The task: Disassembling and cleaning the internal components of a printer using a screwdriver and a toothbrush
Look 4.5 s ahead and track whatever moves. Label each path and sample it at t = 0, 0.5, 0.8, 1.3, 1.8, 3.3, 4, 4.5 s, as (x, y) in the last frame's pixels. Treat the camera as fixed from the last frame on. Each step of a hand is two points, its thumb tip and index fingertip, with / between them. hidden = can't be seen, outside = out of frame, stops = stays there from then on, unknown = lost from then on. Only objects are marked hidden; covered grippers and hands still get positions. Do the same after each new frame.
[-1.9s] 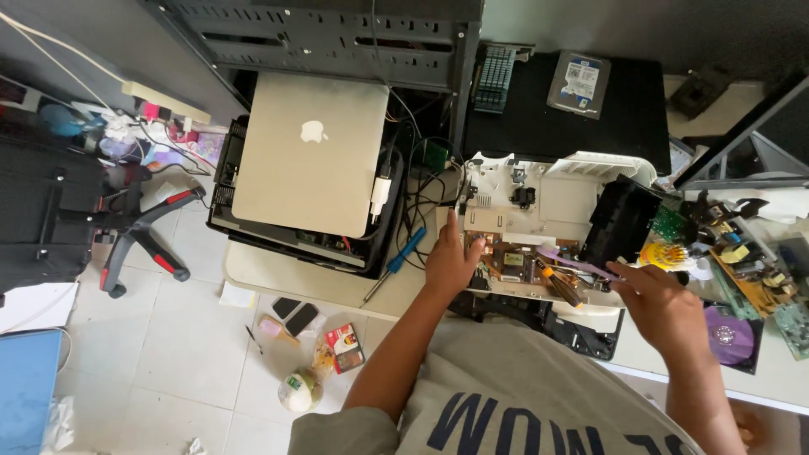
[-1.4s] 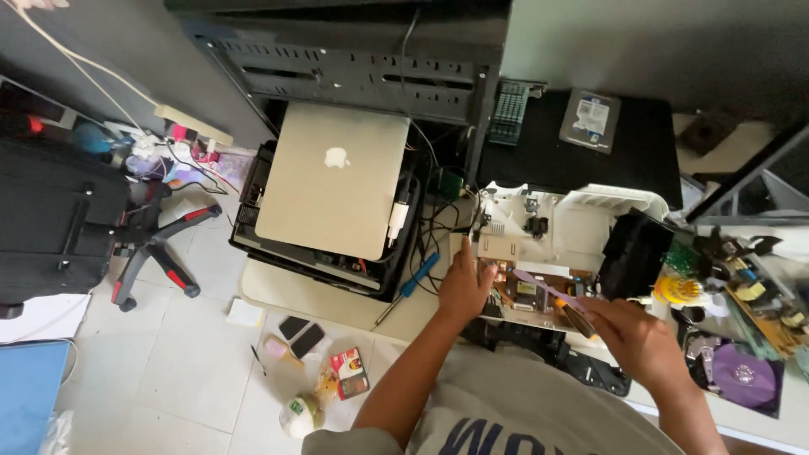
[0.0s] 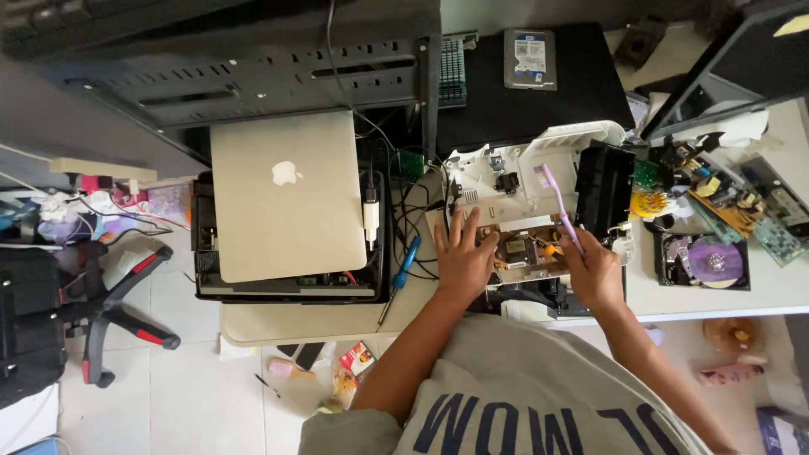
purple toothbrush: (562, 209) (533, 227) (531, 257) (533, 254) (529, 244) (539, 237) (541, 236) (547, 229)
left hand: (495, 246)/(496, 238) (496, 245)/(483, 224) (496, 246)/(479, 227) (497, 243)/(493, 227) (496, 246)/(494, 231) (492, 244)/(495, 239) stops
right hand: (565, 241)/(560, 231) (542, 260)/(542, 245) (553, 284)/(550, 280) (554, 277)/(539, 260) (555, 259)/(544, 251) (574, 269)/(563, 256) (572, 267)/(559, 250) (575, 261)/(562, 241)

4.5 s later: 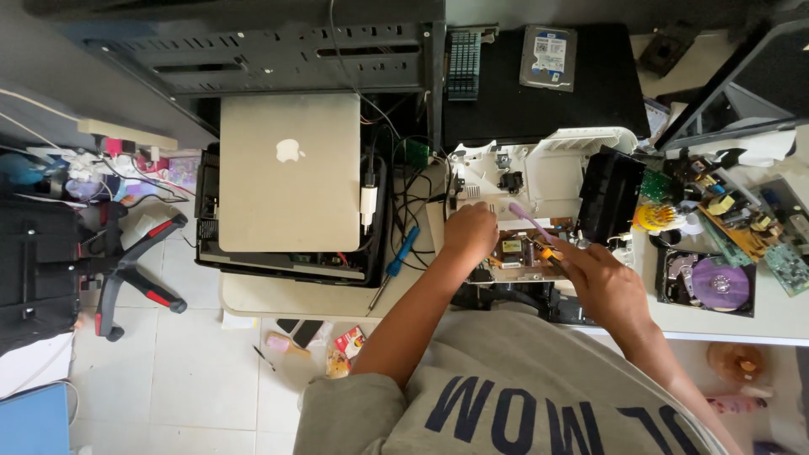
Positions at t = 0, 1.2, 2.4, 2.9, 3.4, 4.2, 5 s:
purple toothbrush: (541, 230) (516, 244) (518, 243) (510, 254) (523, 235) (513, 248) (512, 236)
left hand: (495, 237)/(488, 234) (466, 242)/(469, 230) (475, 255)/(474, 225) (494, 262)/(477, 220) (493, 252)/(468, 208) (487, 251)/(472, 218) (484, 245)/(471, 219)
right hand: (565, 265)/(554, 244) (539, 275)/(528, 258) (542, 275)/(528, 255) (533, 283)/(521, 264) (547, 270)/(533, 248) (530, 275)/(516, 254) (534, 270)/(523, 252)

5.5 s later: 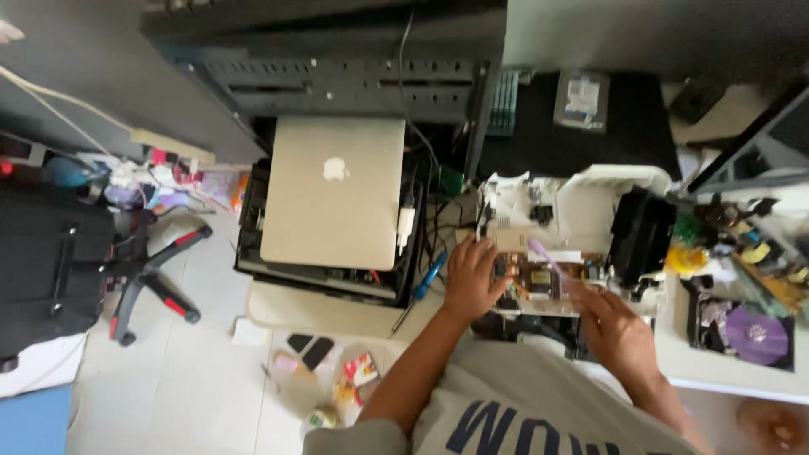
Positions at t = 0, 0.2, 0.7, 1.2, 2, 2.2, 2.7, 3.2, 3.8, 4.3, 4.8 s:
purple toothbrush: (556, 268) (550, 266) (563, 263) (574, 248) (570, 260) (569, 267) (548, 270) (574, 264) (583, 284) (597, 280) (591, 248)
orange and black screwdriver: (582, 289) (582, 289) (582, 289) (582, 289) (582, 289) (582, 289) (582, 289) (582, 289) (582, 289) (593, 291) (564, 303)
left hand: (510, 277)/(498, 246) (515, 279)/(491, 245) (518, 291)/(507, 256) (431, 447)/(480, 403) (439, 433)/(434, 409) (403, 369)/(429, 389) (499, 269)/(504, 254) (509, 276)/(507, 254) (521, 269)/(513, 242) (569, 291)/(562, 260) (535, 279)/(533, 270)
right hand: (585, 304)/(571, 282) (576, 303)/(567, 288) (580, 297)/(573, 275) (595, 288)/(587, 260) (591, 305)/(584, 276) (593, 306)/(583, 278) (565, 304)/(559, 282) (588, 300)/(589, 280) (601, 317)/(613, 311) (606, 315)/(609, 309) (618, 273)/(618, 258)

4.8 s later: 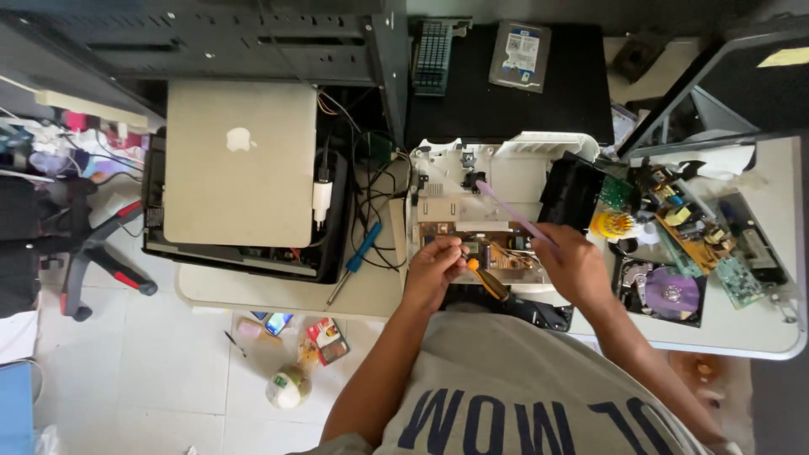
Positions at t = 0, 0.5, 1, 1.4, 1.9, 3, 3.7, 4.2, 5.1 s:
purple toothbrush: (516, 216) (499, 187) stops
orange and black screwdriver: (482, 274) (508, 253) (527, 266) (518, 264) (522, 263) (520, 270) (521, 264) (524, 270) (497, 271)
left hand: (458, 250)/(458, 241) (472, 237)/(468, 228) (493, 273)/(484, 246) (491, 271)/(484, 244) (490, 263)/(480, 241) (487, 260)/(485, 253) (490, 257)/(489, 254) (472, 252)/(474, 235) (453, 267)/(448, 256)
right hand: (533, 244)/(535, 229) (509, 270)/(509, 243) (527, 278)/(532, 262) (517, 274)/(521, 258) (525, 275)/(527, 258) (527, 281)/(522, 264) (529, 273)/(523, 261) (528, 277)/(524, 265) (499, 279)/(498, 266)

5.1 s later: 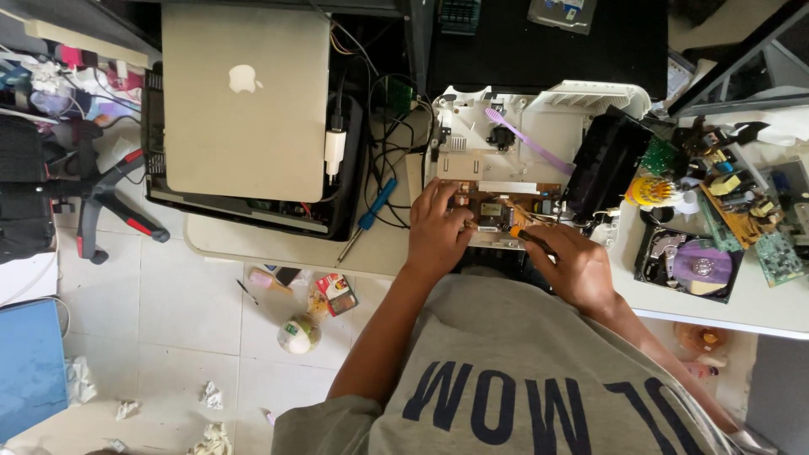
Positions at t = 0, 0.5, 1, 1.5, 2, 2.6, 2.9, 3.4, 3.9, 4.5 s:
orange and black screwdriver: (525, 236) (512, 234) (521, 228) (547, 225) (538, 232) (525, 238) (520, 241) (500, 247) stops
left hand: (474, 229)/(468, 216) (475, 228)/(465, 201) (473, 214)/(444, 175) (466, 216)/(450, 176) (463, 217)/(458, 180) (462, 219)/(460, 183) (465, 219)/(459, 186) (466, 236)/(461, 201) (473, 246)/(465, 231) (478, 246)/(468, 231)
right hand: (525, 244)/(525, 231) (513, 243)/(510, 230) (524, 237)/(521, 224) (549, 235)/(550, 222) (543, 242)/(542, 228) (526, 247)/(526, 235) (521, 251)/(521, 238) (500, 255)/(498, 243) stops

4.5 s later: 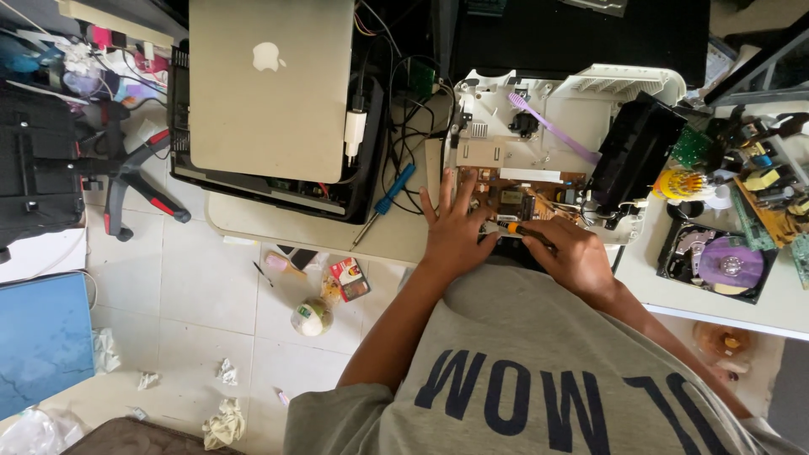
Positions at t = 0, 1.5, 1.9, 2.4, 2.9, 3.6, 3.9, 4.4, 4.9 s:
orange and black screwdriver: (522, 230) (523, 231) (528, 228) (526, 220) (528, 221) (488, 225) (478, 221) (480, 219) (482, 226)
left hand: (497, 233)/(487, 217) (488, 223)/(487, 217) (490, 219)/(491, 216) (460, 191)/(462, 187) (455, 193)/(456, 190) (450, 206)/(455, 181) (446, 203)/(449, 174) (448, 203)/(451, 172) (450, 206)/(468, 190)
right hand: (522, 238)/(520, 225) (522, 239)/(521, 226) (530, 235)/(527, 223) (532, 228)/(531, 214) (522, 232)/(533, 216) (488, 234)/(492, 218) (482, 229)/(483, 214) (480, 227)/(484, 214) (485, 235)/(487, 222)

